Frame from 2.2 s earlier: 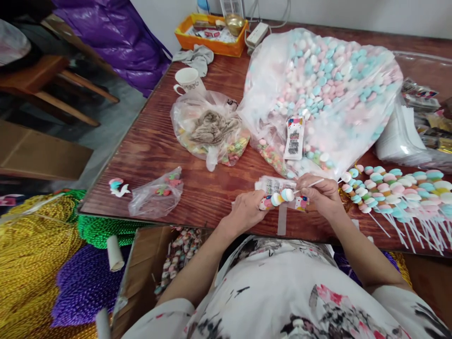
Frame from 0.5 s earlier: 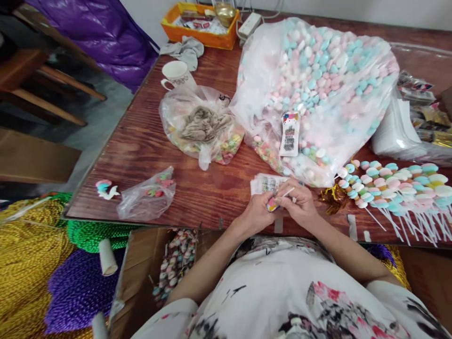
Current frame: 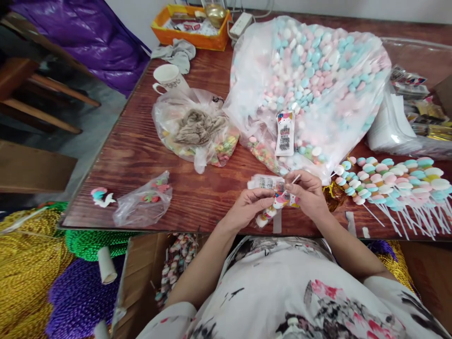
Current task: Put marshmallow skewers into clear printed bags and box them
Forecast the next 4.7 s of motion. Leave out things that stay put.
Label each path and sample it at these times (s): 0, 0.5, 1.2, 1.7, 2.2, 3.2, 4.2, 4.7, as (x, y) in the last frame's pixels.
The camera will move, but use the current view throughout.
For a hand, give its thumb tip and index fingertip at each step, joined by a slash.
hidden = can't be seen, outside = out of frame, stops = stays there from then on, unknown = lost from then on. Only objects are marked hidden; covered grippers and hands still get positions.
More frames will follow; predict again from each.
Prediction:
pastel marshmallow skewer: (274, 208) (282, 214) (278, 202) (281, 213) (275, 224) (273, 232) (284, 216) (286, 217)
clear printed bag: (271, 211) (280, 217) (278, 203) (280, 216) (274, 228) (270, 234) (283, 219) (284, 220)
left hand: (276, 201)/(280, 197) (282, 196)/(281, 201) (280, 203)/(278, 191) (281, 203)/(285, 207) (285, 211)/(285, 217) (286, 224)/(279, 233) (289, 215)/(291, 219) (292, 213)/(294, 211)
right hand: (285, 187)/(287, 182) (284, 188)/(289, 185) (282, 192)/(285, 197) (284, 200)/(280, 200) (295, 203)/(290, 197) (291, 225)/(285, 223) (331, 190)/(330, 188) (342, 195)/(340, 198)

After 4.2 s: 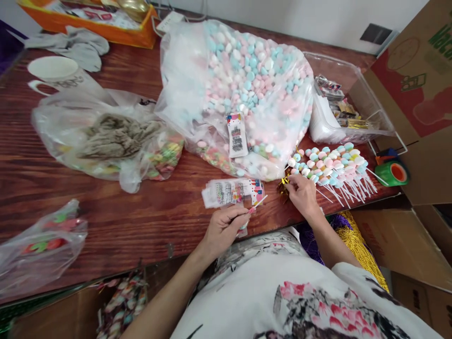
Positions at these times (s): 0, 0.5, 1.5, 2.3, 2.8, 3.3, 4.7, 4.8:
pastel marshmallow skewer: (244, 219) (246, 219) (238, 218) (245, 214) (248, 216) (238, 256) (233, 203) (233, 199)
clear printed bag: (243, 222) (245, 223) (237, 223) (243, 218) (246, 218) (232, 259) (228, 204) (227, 200)
gold twist tie: (286, 183) (290, 184) (242, 207) (249, 208) (254, 213) (253, 238) hidden hidden
left hand: (248, 216)/(252, 220) (251, 213)/(255, 211) (246, 215)/(251, 211) (247, 212)/(251, 216) (253, 218)/(254, 224) (258, 252)/(250, 253) (240, 204)/(237, 179) (243, 207)/(228, 170)
right hand: (288, 183)/(286, 181) (295, 185)/(294, 188) (253, 212)/(239, 212) (250, 214)/(253, 216) (251, 221)/(259, 223) (263, 248)/(260, 248) unknown

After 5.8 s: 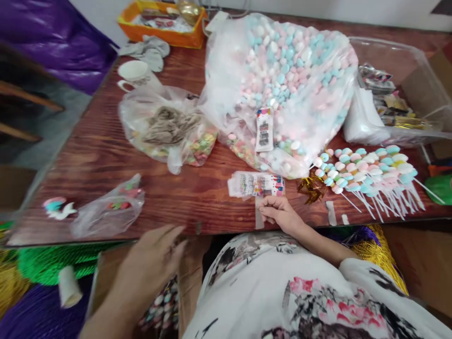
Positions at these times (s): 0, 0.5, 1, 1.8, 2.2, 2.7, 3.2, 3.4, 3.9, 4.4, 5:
pastel marshmallow skewer: hidden hidden hidden (355, 164) (292, 181) (282, 186) (273, 190) (270, 194) (267, 197) (268, 203) (264, 204)
clear printed bag: hidden hidden hidden (255, 182) (257, 184) (255, 190) (256, 196) (256, 200) (260, 200) (263, 206) (261, 208)
right hand: (260, 208)/(261, 212) (345, 195)/(340, 194) (351, 193)/(352, 187) (373, 163)/(374, 165) (323, 175)/(326, 176) (306, 179)/(308, 178) (295, 182)/(296, 182) (294, 184)/(296, 183) (281, 191)/(285, 195) (281, 193)/(283, 193) (272, 187)/(282, 194)

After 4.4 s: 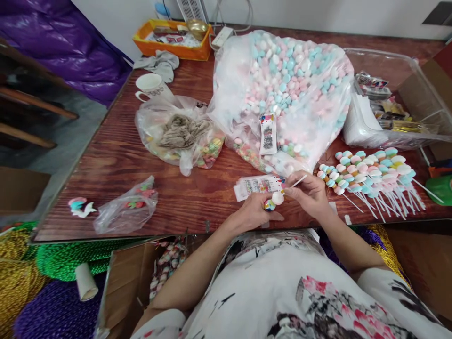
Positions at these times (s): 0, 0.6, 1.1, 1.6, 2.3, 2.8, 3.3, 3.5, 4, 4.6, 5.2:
pastel marshmallow skewer: (273, 202) (269, 202) (266, 203) (274, 202) (273, 209) (270, 205) (259, 203) (262, 210) (273, 224) (244, 236) (257, 219)
clear printed bag: (268, 204) (266, 206) (262, 204) (267, 206) (271, 212) (268, 207) (259, 206) (262, 213) (273, 228) (242, 239) (254, 221)
left hand: (282, 217)/(278, 209) (287, 219)/(273, 213) (279, 218)/(276, 205) (279, 220)/(277, 189) (286, 222)/(284, 189) (273, 202)/(276, 203) (258, 189)/(265, 185) (258, 196)/(266, 197) (276, 202)/(276, 208) (263, 222)/(261, 228) (275, 207)/(268, 216)
right hand: (285, 191)/(287, 191) (277, 186)/(286, 192) (278, 191)/(285, 195) (288, 186)/(295, 193) (276, 204)/(284, 210) (277, 188)/(283, 196) (263, 198)/(263, 197) (264, 195)/(262, 196) (272, 199)/(273, 197) (268, 214)/(266, 216) (281, 207)/(276, 206)

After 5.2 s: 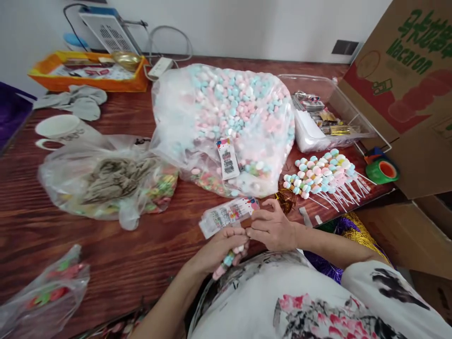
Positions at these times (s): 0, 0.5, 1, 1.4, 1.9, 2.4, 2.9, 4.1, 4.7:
pastel marshmallow skewer: (230, 258) (236, 229) (226, 247) (229, 252) (232, 255) (235, 255) (234, 260) (223, 296) (221, 275)
clear printed bag: (227, 262) (234, 232) (225, 251) (227, 256) (231, 259) (234, 259) (233, 264) (218, 299) (214, 276)
gold twist tie: hidden hidden (281, 171) (242, 225) (243, 234) (252, 223) (238, 234) (246, 281) (237, 273)
left hand: (247, 237)/(242, 248) (245, 226)/(247, 232) (235, 227)/(238, 229) (238, 231)/(241, 229) (240, 233)/(242, 235) (241, 233)/(244, 230) (241, 237)/(243, 241) (249, 291)/(244, 293) (218, 274)/(217, 271)
right hand: (253, 235)/(248, 235) (287, 169)/(286, 172) (283, 169)/(283, 173) (247, 222)/(249, 222) (246, 240)/(248, 240) (259, 232)/(257, 233) (246, 234)/(233, 238) (257, 289)/(259, 286) (243, 272)/(243, 276)

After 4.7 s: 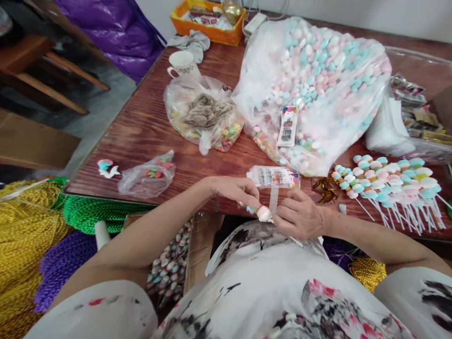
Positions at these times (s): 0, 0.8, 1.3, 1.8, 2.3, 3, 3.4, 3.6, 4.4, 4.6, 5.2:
pastel marshmallow skewer: (260, 213) (263, 176) (246, 191) hidden hidden hidden hidden hidden hidden hidden hidden
clear printed bag: (254, 210) (259, 174) (240, 185) hidden hidden hidden hidden hidden hidden hidden hidden
pastel marshmallow skewer: hidden hidden hidden hidden hidden (352, 179) (337, 184) (335, 184) (325, 195) (320, 199) (317, 182)
left hand: (260, 210)/(258, 208) (270, 183)/(281, 173) (246, 202)/(258, 198) (227, 210)/(229, 202) (274, 182)/(276, 184) (275, 180)/(277, 180) (274, 179)/(279, 174) (277, 175)/(275, 181) (278, 179)/(276, 182) (276, 183)/(276, 184) (275, 182)/(270, 185)
right hand: (277, 221)/(275, 224) (273, 182)/(269, 184) (254, 206)/(260, 206) (283, 192)/(282, 197) (370, 199)/(369, 198) (367, 187)/(365, 183) (351, 197)/(342, 190) (330, 206)/(318, 200) unknown

